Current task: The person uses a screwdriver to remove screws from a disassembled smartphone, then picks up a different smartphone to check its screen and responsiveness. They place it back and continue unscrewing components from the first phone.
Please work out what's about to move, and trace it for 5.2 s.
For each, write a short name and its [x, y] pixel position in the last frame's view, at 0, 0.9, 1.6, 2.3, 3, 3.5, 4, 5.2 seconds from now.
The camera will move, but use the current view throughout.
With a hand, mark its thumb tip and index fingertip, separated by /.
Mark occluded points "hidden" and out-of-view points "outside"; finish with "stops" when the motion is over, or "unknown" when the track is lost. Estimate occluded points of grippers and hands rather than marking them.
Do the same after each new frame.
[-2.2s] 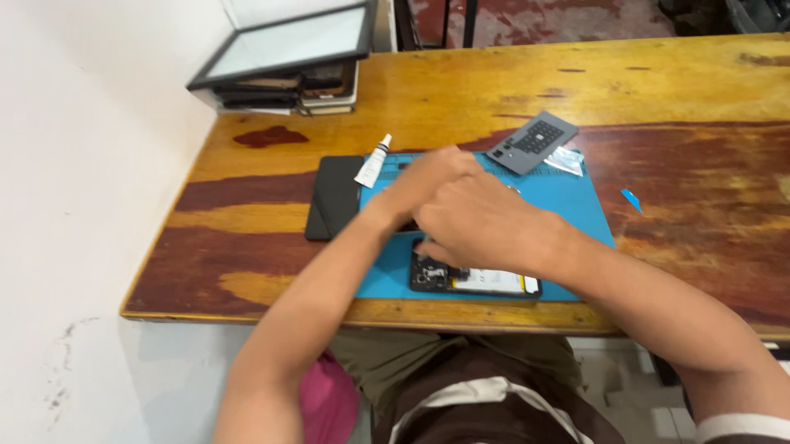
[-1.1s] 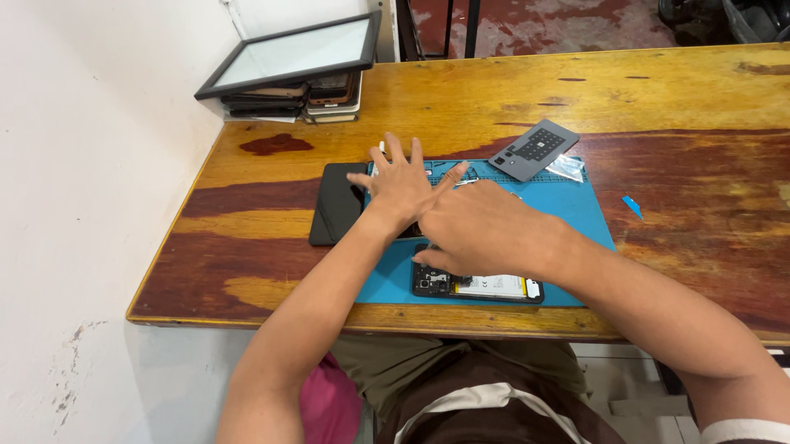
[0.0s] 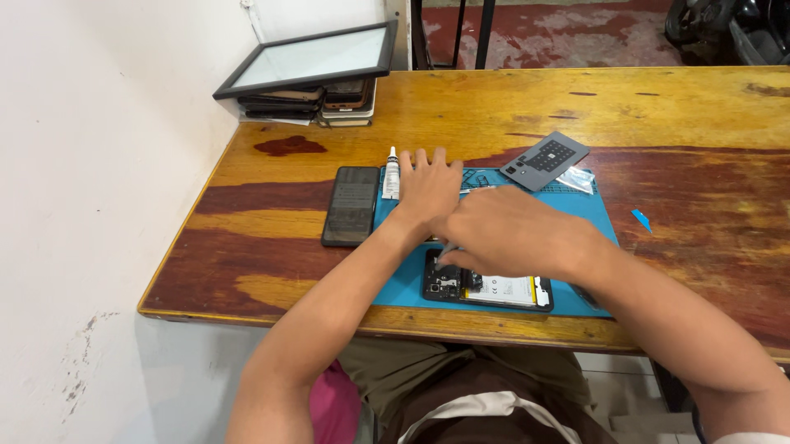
silver precision screwdriver: [446, 250] [531, 179] [498, 224] [467, 239] [477, 234] [481, 225] [464, 238] [537, 187]
left hand: [470, 196]/[452, 175] [516, 231]/[509, 225] [494, 226]/[495, 217] [490, 236]/[495, 216] [502, 232]/[489, 225] [496, 229]/[498, 216] [496, 238]/[498, 216] [523, 244]/[521, 224]
right hand: [445, 268]/[441, 239] [530, 194]/[538, 173] [492, 242]/[508, 221] [460, 264]/[467, 239] [469, 254]/[466, 234] [480, 246]/[471, 227] [454, 264]/[457, 235] [539, 188]/[548, 171]

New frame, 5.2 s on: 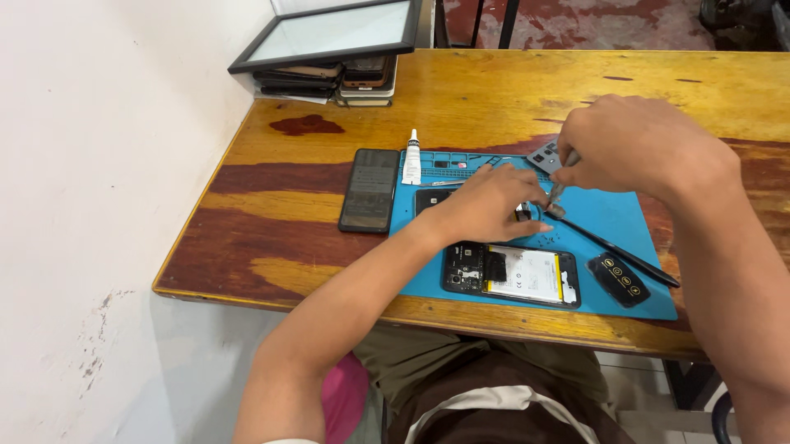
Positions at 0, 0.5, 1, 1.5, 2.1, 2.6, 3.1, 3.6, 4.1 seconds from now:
silver precision screwdriver: [563, 176] [592, 158] [614, 150] [609, 152] [610, 151] [617, 148] stops
black working smartphone: [370, 190] [370, 190] [370, 190] [371, 191] [372, 177] [398, 120] [387, 115] [376, 112] [374, 113]
left hand: [544, 235]/[542, 214] [550, 233]/[544, 228] [395, 166]/[370, 132] [384, 181]/[358, 153] [383, 170]/[371, 155] [370, 71]/[390, 86] [293, 67]/[374, 75] [279, 67]/[362, 71] [272, 65]/[355, 76]
right hand: [566, 178]/[575, 161] [600, 165]/[609, 152] [616, 163]/[642, 146] [613, 157]/[627, 153] [609, 157]/[622, 152] [618, 155]/[633, 142] [614, 155]/[622, 146] [618, 155]/[626, 139] [617, 158]/[634, 142]

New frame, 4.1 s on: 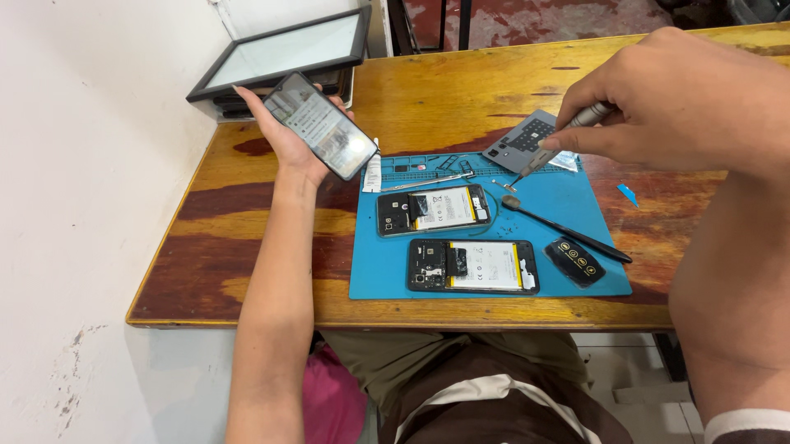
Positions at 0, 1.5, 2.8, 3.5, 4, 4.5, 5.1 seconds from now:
left hand: [229, 90]/[313, 92] [261, 86]/[319, 83] [249, 86]/[318, 81] [251, 83]/[324, 87] [262, 84]/[329, 86] [260, 81]/[327, 81] [265, 78]/[341, 79]

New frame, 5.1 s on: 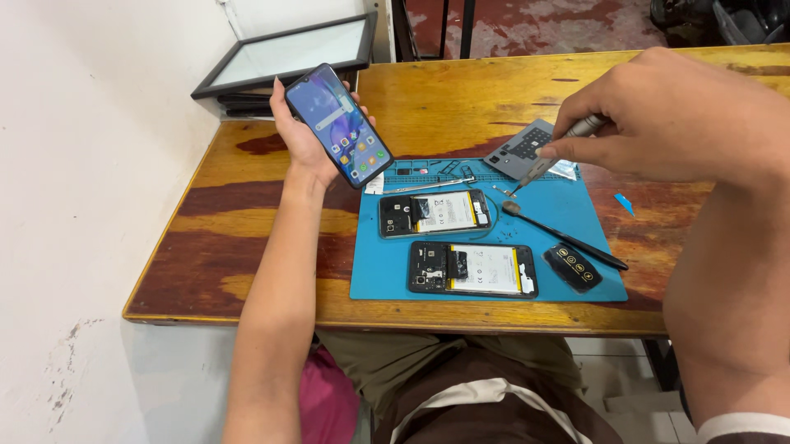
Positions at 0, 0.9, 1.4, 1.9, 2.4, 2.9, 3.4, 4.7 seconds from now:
silver precision screwdriver: [560, 144] [533, 123] [534, 104] [492, 81] [449, 107] [456, 109] [449, 110] [466, 103]
black working smartphone: [337, 126] [354, 128] [355, 127] [365, 128] [408, 157] [408, 161] [409, 168] [416, 163]
left hand: [271, 78]/[346, 82] [291, 82]/[363, 88] [290, 81]/[359, 84] [296, 84]/[370, 87] [353, 82]/[434, 105] [363, 79]/[439, 114] [368, 80]/[439, 129] [370, 85]/[441, 119]
right hand: [560, 155]/[572, 138] [518, 142]/[533, 107] [522, 116]/[536, 92] [464, 87]/[477, 82] [417, 109]/[437, 124] [423, 114]/[444, 134] [426, 113]/[439, 146] [434, 104]/[450, 128]

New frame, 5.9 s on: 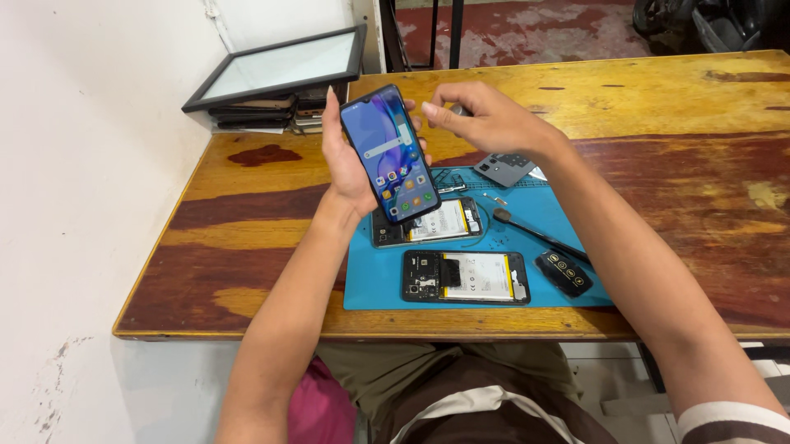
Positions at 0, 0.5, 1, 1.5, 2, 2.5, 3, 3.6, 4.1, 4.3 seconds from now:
silver precision screwdriver: [459, 111] [445, 130] [445, 132] [440, 135] [442, 136] [443, 137] [448, 134] [452, 128] [447, 135] [445, 138]
black working smartphone: [390, 154] [380, 148] [380, 145] [380, 145] [383, 145] [385, 146] [386, 147] [385, 144] [375, 141] [374, 141]
left hand: [324, 93]/[407, 106] [309, 94]/[387, 103] [307, 95]/[383, 102] [304, 98]/[382, 100] [310, 96]/[389, 103] [311, 98]/[388, 102] [315, 98]/[392, 101] [313, 96]/[392, 101] [303, 100]/[374, 98] [301, 100]/[373, 97]
right hand: [425, 111]/[434, 127] [409, 142]/[412, 122] [407, 145]/[408, 116] [409, 147]/[397, 111] [408, 147]/[399, 113] [408, 151]/[398, 113] [410, 151]/[398, 106] [419, 137]/[410, 89] [415, 145]/[405, 105] [412, 150]/[403, 107]

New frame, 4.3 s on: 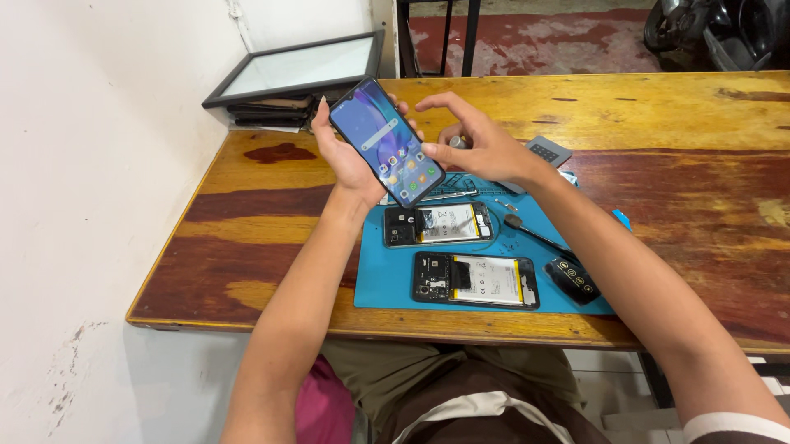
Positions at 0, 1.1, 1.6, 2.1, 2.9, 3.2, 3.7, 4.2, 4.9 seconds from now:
silver precision screwdriver: [458, 143] [448, 158] [451, 160] [450, 158] [459, 147] [461, 145] [464, 137] [477, 163] [508, 169]
black working smartphone: [388, 143] [384, 145] [385, 147] [384, 147] [380, 147] [380, 150] [355, 150] [337, 190] [340, 200]
left hand: [319, 100]/[389, 101] [323, 106]/[389, 109] [327, 105]/[392, 109] [325, 98]/[389, 104] [321, 90]/[389, 103] [300, 101]/[392, 108] [284, 82]/[377, 108] [353, 124]/[350, 145] [354, 143]/[336, 142]
right hand: [425, 153]/[417, 112] [414, 174]/[408, 118] [416, 178]/[408, 114] [417, 176]/[411, 109] [424, 162]/[423, 95] [424, 160]/[423, 94] [426, 153]/[423, 79] [452, 171]/[447, 166] [495, 173]/[491, 154]

